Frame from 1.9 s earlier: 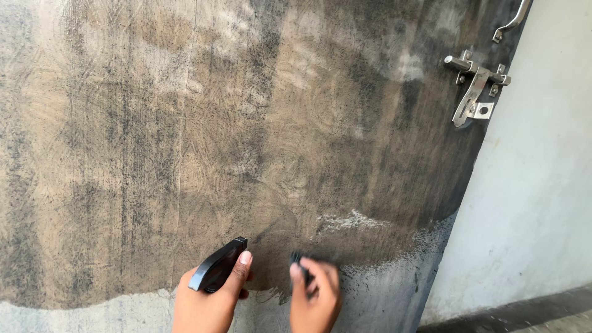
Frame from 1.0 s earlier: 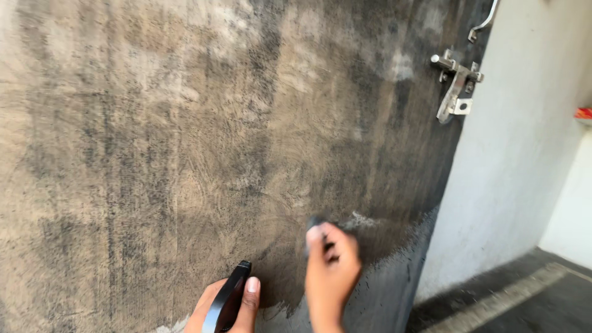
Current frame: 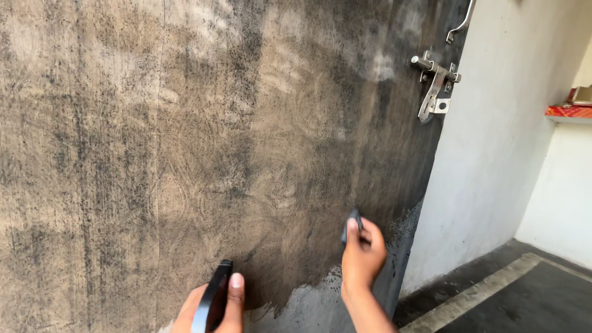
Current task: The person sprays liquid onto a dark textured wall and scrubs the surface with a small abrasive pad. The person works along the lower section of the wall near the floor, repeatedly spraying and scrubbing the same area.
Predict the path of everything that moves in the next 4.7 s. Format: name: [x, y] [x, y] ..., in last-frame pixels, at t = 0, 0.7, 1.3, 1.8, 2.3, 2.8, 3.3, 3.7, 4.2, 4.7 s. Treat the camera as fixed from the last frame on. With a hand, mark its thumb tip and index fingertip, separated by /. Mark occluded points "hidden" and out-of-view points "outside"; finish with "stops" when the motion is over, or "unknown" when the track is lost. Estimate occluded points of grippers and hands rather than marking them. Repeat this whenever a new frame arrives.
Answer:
green spray bottle with black trigger head: [214, 299] [223, 287] [233, 294] [241, 289] [260, 284] [269, 274] [270, 275] [262, 278] [249, 283] [271, 279]
small dark abrasive pad: [352, 225] [341, 239] [335, 250] [344, 241] [366, 235] [382, 229] [392, 237] [391, 240] [396, 245] [393, 246]
left hand: [237, 274]/[224, 287] [251, 269]/[232, 289] [258, 274]/[240, 298] [266, 270]/[248, 295] [284, 266]/[262, 281] [291, 258]/[270, 283] [292, 257]/[270, 280] [285, 261]/[261, 284] [276, 264]/[250, 284] [297, 265]/[278, 272]
right hand: [350, 223]/[354, 221] [343, 241]/[348, 234] [336, 256]/[341, 251] [345, 247]/[348, 243] [367, 240]/[371, 235] [380, 229]/[386, 227] [387, 233]/[389, 231] [389, 238]/[393, 234] [394, 245]/[397, 240] [393, 244]/[397, 238]

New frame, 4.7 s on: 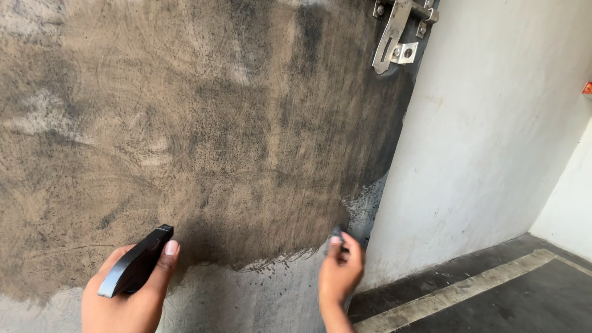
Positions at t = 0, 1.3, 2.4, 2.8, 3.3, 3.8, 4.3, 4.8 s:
green spray bottle with black trigger head: [137, 264] [158, 264] [154, 277] [152, 276] [151, 272] [155, 270] [161, 263] [158, 270]
small dark abrasive pad: [336, 239] [354, 235] [373, 207] [376, 203] [377, 202] [378, 207] [357, 239] [360, 237]
left hand: [175, 249]/[159, 256] [190, 246]/[164, 264] [191, 260]/[169, 276] [189, 256]/[154, 275] [188, 258]/[163, 270] [190, 249]/[159, 264] [197, 247]/[167, 260] [197, 251]/[165, 262]
right hand: [335, 236]/[342, 230] [353, 230]/[357, 226] [367, 206]/[374, 202] [372, 200]/[379, 198] [377, 198]/[383, 197] [376, 205]/[381, 204] [357, 237]/[362, 234] [358, 241]/[361, 239]

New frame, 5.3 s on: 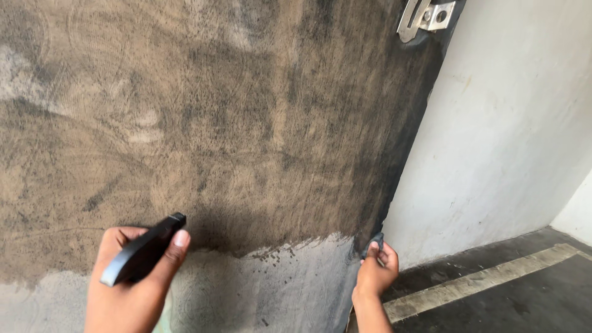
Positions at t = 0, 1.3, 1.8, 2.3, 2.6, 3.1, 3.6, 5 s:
green spray bottle with black trigger head: [143, 252] [185, 331] [86, 267] [93, 264] [97, 265] [95, 263] [95, 265] [104, 266]
small dark abrasive pad: [375, 244] [351, 265] [342, 253] [345, 241] [331, 258] [348, 246] [361, 243] [320, 261]
left hand: [185, 235]/[155, 245] [224, 309]/[214, 303] [131, 257]/[129, 258] [137, 253]/[137, 251] [142, 259]/[138, 262] [141, 256]/[136, 258] [141, 255]/[137, 258] [148, 255]/[145, 263]
right hand: [372, 243]/[375, 241] [350, 262]/[354, 260] [343, 250]/[348, 248] [343, 243]/[348, 240] [331, 254]/[337, 250] [347, 246]/[354, 241] [362, 244]/[368, 240] [320, 262]/[328, 256]

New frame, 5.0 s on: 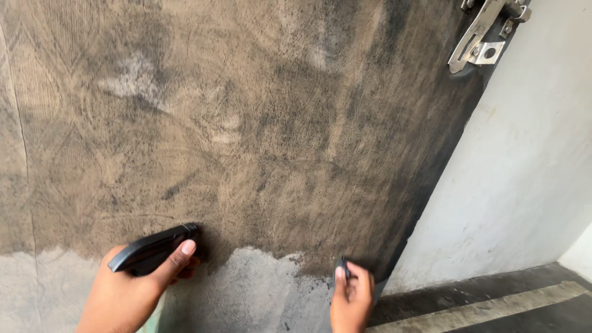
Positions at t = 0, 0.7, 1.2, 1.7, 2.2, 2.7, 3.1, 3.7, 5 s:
green spray bottle with black trigger head: [153, 252] [150, 251] [151, 251] [145, 254] [165, 302] [162, 318] [127, 272] [98, 260] [98, 255]
small dark abrasive pad: [342, 270] [356, 270] [345, 276] [325, 277] [353, 275] [338, 280] [296, 279] [328, 268] [302, 271]
left hand: [194, 246]/[187, 252] [189, 243]/[185, 261] [190, 243]/[186, 259] [187, 245]/[182, 265] [208, 302]/[196, 313] [206, 319]/[192, 312] [170, 263]/[172, 257] [142, 250]/[144, 254] [142, 246]/[146, 249]
right hand: [342, 271]/[350, 265] [354, 268]/[361, 266] [341, 274]/[348, 273] [322, 273]/[331, 270] [351, 273]/[357, 272] [336, 280]/[343, 279] [296, 277]/[305, 270] [323, 268]/[331, 262] [296, 274]/[301, 266]

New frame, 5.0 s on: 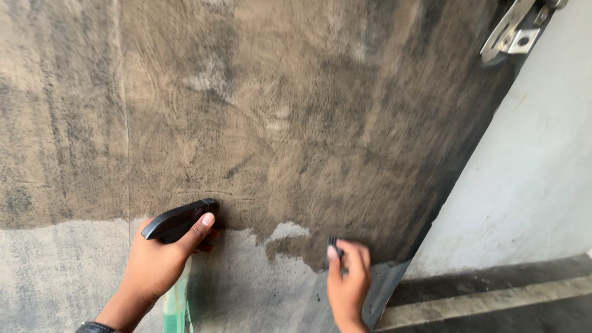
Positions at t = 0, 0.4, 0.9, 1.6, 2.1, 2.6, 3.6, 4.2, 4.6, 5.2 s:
green spray bottle with black trigger head: [178, 222] [179, 221] [183, 225] [184, 227] [182, 226] [185, 230] [106, 256] [117, 285] [97, 264] [67, 260]
small dark abrasive pad: [334, 248] [310, 261] [313, 252] [279, 244] [272, 238] [261, 256] [226, 278] [264, 252] [237, 269] [255, 255]
left hand: [211, 216]/[210, 220] [211, 218]/[211, 217] [213, 222]/[213, 224] [215, 221]/[215, 228] [214, 220]/[212, 218] [217, 221]/[213, 221] [136, 250]/[142, 252] [147, 283]/[147, 278] [138, 252]/[139, 255] [111, 244]/[113, 250]
right hand: [329, 250]/[334, 243] [306, 262]/[310, 255] [307, 257]/[311, 248] [277, 252]/[277, 242] [273, 249]/[275, 240] [268, 262]/[267, 252] [230, 277]/[232, 265] [260, 250]/[271, 243] [238, 275]/[238, 263] [251, 263]/[256, 252]

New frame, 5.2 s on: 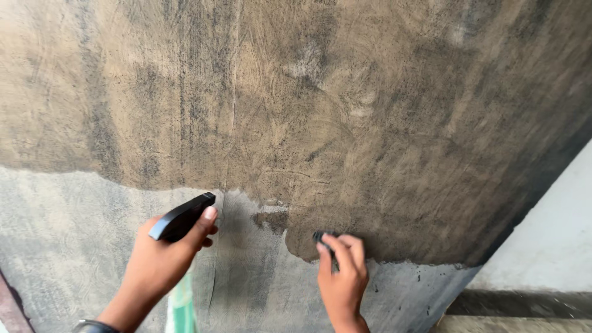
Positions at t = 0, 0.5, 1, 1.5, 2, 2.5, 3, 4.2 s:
green spray bottle with black trigger head: [182, 219] [173, 216] [158, 219] [152, 217] [129, 235] [93, 248] [39, 213] [49, 214]
small dark abrasive pad: [324, 240] [323, 238] [300, 227] [272, 221] [289, 214] [241, 204] [206, 200] [217, 238]
left hand: [215, 211]/[211, 216] [204, 208]/[206, 211] [187, 215]/[185, 204] [178, 214]/[178, 205] [161, 230]/[170, 227] [134, 245]/[137, 246] [72, 205]/[80, 204] [80, 205]/[58, 222]
right hand: [319, 246]/[325, 237] [320, 245]/[324, 237] [294, 231]/[300, 223] [268, 233]/[275, 223] [284, 223]/[291, 212] [235, 218]/[240, 207] [202, 217]/[203, 205] [216, 246]/[216, 234]

